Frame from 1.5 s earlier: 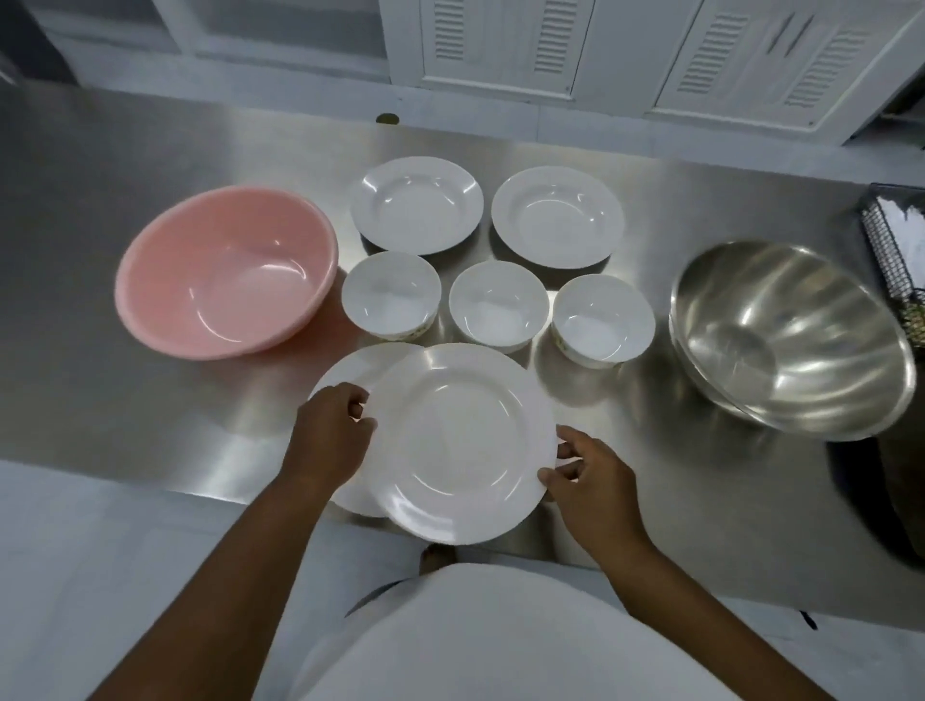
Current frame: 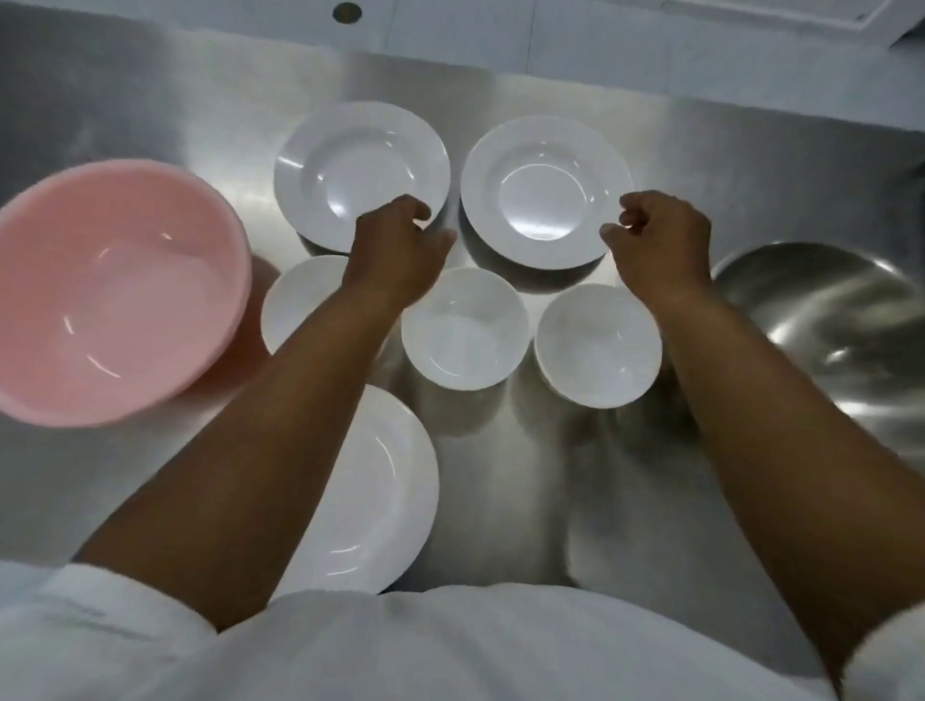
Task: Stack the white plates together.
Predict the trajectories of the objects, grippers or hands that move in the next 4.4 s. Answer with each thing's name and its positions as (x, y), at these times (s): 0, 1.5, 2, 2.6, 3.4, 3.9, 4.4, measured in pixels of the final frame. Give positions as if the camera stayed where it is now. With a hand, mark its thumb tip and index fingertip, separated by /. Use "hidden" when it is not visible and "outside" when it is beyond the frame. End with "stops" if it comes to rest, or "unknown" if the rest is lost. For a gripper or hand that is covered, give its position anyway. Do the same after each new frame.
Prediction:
white plate: (546, 192) (326, 485) (334, 487) (334, 487) (334, 487) (334, 487) hidden
white plate: (361, 175) (361, 175) (361, 175) (361, 175) (371, 172) (359, 243) (315, 504)
left hand: (452, 221)/(426, 205) (216, 560)/(193, 515) (237, 558)/(222, 517) (262, 310)/(240, 287) (283, 187)/(277, 179) (257, 278)/(248, 257) (208, 563)/(195, 522)
right hand: (607, 225)/(623, 198) (439, 483)/(438, 463) (427, 484)/(430, 469) (413, 270)/(427, 246) (459, 201)/(466, 186) (476, 270)/(476, 223) (429, 494)/(414, 464)

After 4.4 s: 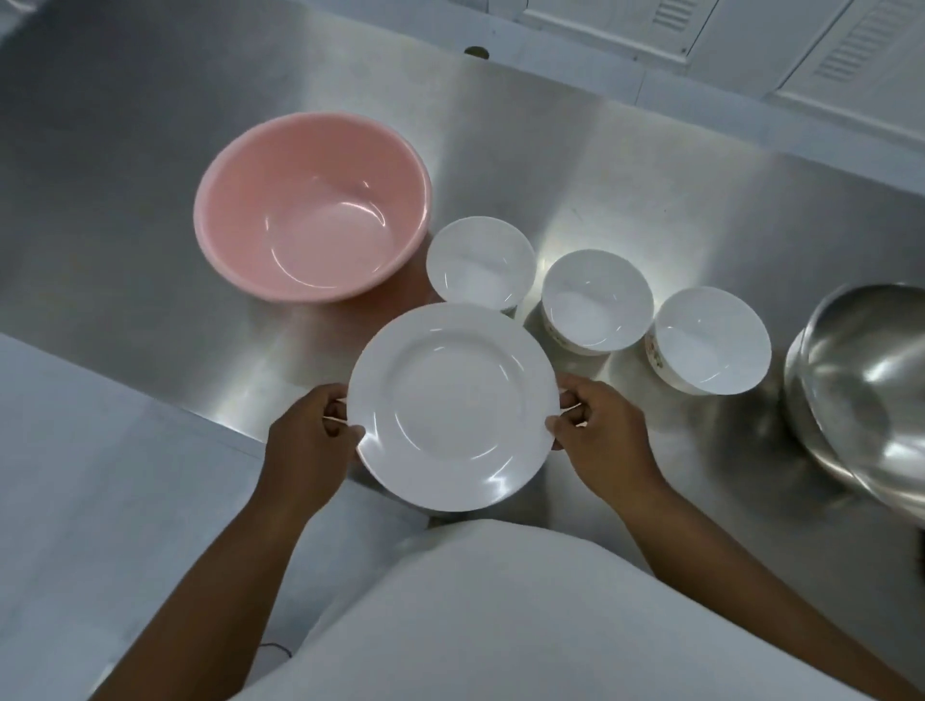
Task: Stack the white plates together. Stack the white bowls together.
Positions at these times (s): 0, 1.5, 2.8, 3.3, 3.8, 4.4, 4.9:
small white bowl: (710, 341) (710, 341) (610, 292) (600, 300) stops
small white bowl: (481, 264) (481, 264) (481, 264) (481, 264) (479, 263) (583, 235) (603, 293)
left hand: (361, 431)/(357, 395) (698, 277)/(693, 251) (551, 274)/(547, 268) (522, 272)/(507, 256) (492, 310)/(447, 261) (551, 298)/(528, 225) (567, 340)/(553, 268)
right hand: (553, 420)/(545, 392) (743, 415)/(758, 410) (663, 322)/(668, 295) (642, 291)/(655, 266) (514, 254)/(529, 251) (655, 234)/(647, 223) (663, 307)/(664, 288)

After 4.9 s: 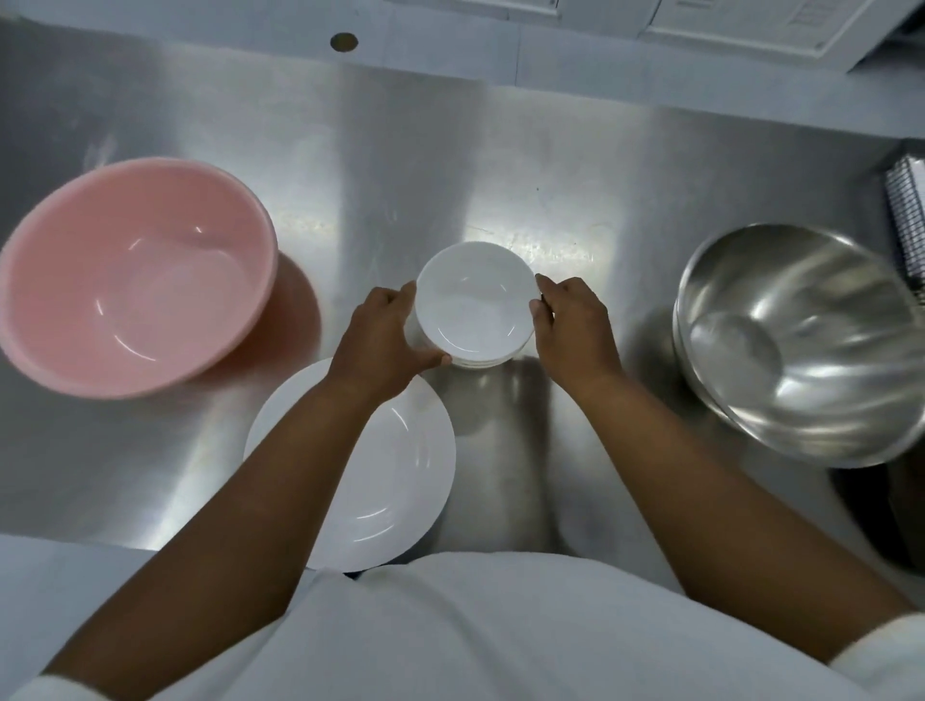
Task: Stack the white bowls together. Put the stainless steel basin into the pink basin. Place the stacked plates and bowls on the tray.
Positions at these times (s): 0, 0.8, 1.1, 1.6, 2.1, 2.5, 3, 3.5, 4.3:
stainless steel basin: (804, 344) (804, 344) (806, 341) (764, 283) (372, 169) (105, 228) (129, 266) (121, 270) (121, 270)
left hand: (450, 360)/(421, 286) (686, 335)/(644, 272) (718, 338)/(689, 305) (648, 296)/(630, 252) (261, 260)/(224, 213) (26, 330)/outside (73, 358)/(17, 350) (89, 390)/(35, 381) (267, 499)/(274, 482)
right hand: (539, 302)/(539, 280) (836, 379)/(870, 363) (890, 431)/(890, 436) (867, 381)/(846, 393) (533, 217)/(530, 236) (269, 212)/(295, 235) (254, 241)/(281, 257) (297, 318)/(313, 280) (452, 453)/(447, 442)

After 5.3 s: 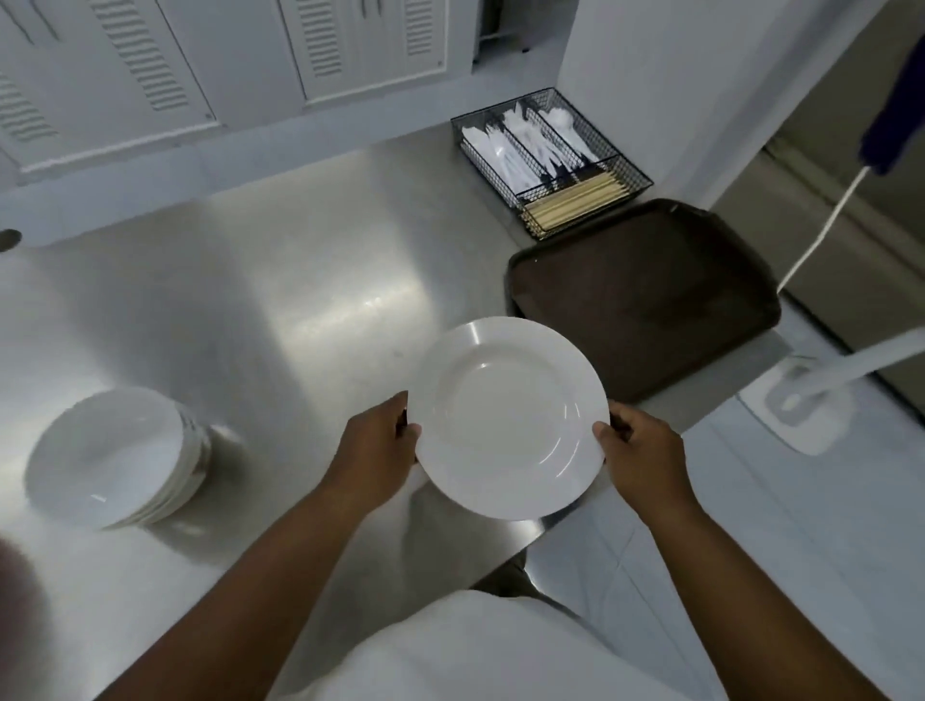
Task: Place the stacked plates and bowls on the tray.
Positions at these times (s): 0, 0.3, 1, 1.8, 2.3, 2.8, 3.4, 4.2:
white plate: (507, 418) (622, 330) (678, 275) stops
small white bowl: (108, 457) (108, 457) (108, 457) (108, 457) (108, 457) (113, 453) (239, 463) (594, 315)
left hand: (410, 421)/(432, 410) (546, 323)/(552, 320) (625, 283)/(626, 262) (495, 346)/(479, 326) (141, 551)/(148, 545) (28, 510)/(71, 498) (161, 508)/(173, 483) (545, 318)/(541, 310)
right hand: (597, 420)/(592, 405) (712, 331)/(701, 329) (761, 276)/(745, 276) (601, 312)/(600, 292) (265, 454)/(268, 423) (147, 422)/(160, 435) (294, 445)/(271, 451) (649, 316)/(634, 308)

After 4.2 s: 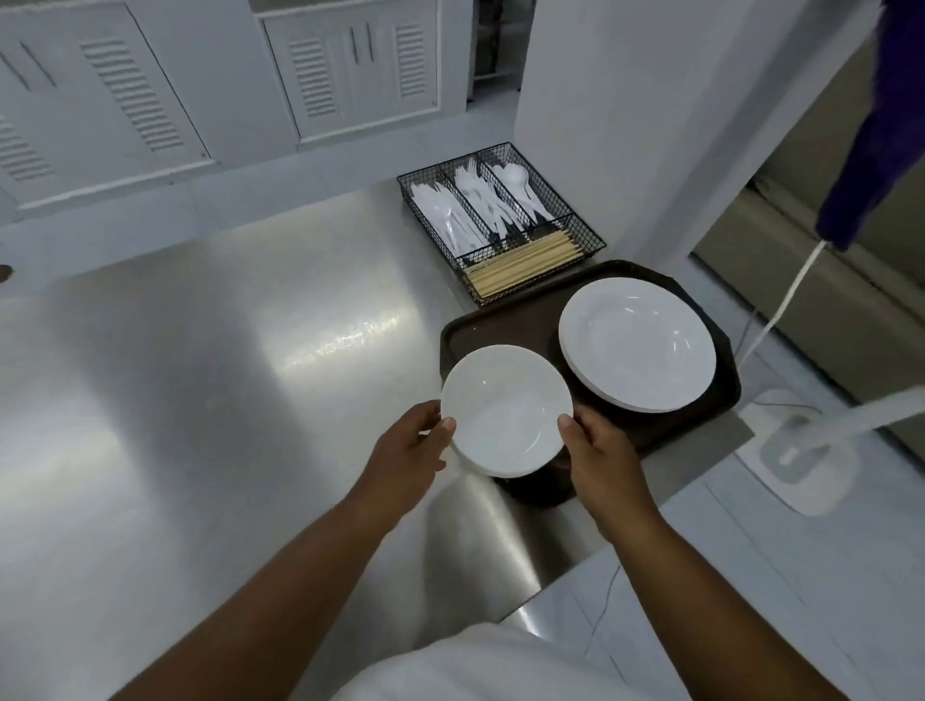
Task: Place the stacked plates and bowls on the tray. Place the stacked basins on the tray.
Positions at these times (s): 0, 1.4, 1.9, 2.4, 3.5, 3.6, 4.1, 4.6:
small white bowl: (506, 411) (534, 383) stops
stainless steel basin: outside outside outside outside (157, 449) (219, 409) (362, 277) (376, 268)
pink plastic basin: outside outside outside outside (203, 565) (255, 523) (377, 367) (390, 353)
left hand: (445, 416)/(449, 402) outside outside outside (48, 545)/(71, 525) (123, 492)/(139, 476) (291, 331)/(298, 334) (310, 317)/(318, 320)
right hand: (562, 417)/(546, 407) (113, 627)/(114, 581) outside outside (291, 440)/(289, 446) (341, 412)/(337, 417) (450, 291)/(449, 299) (455, 281)/(462, 293)

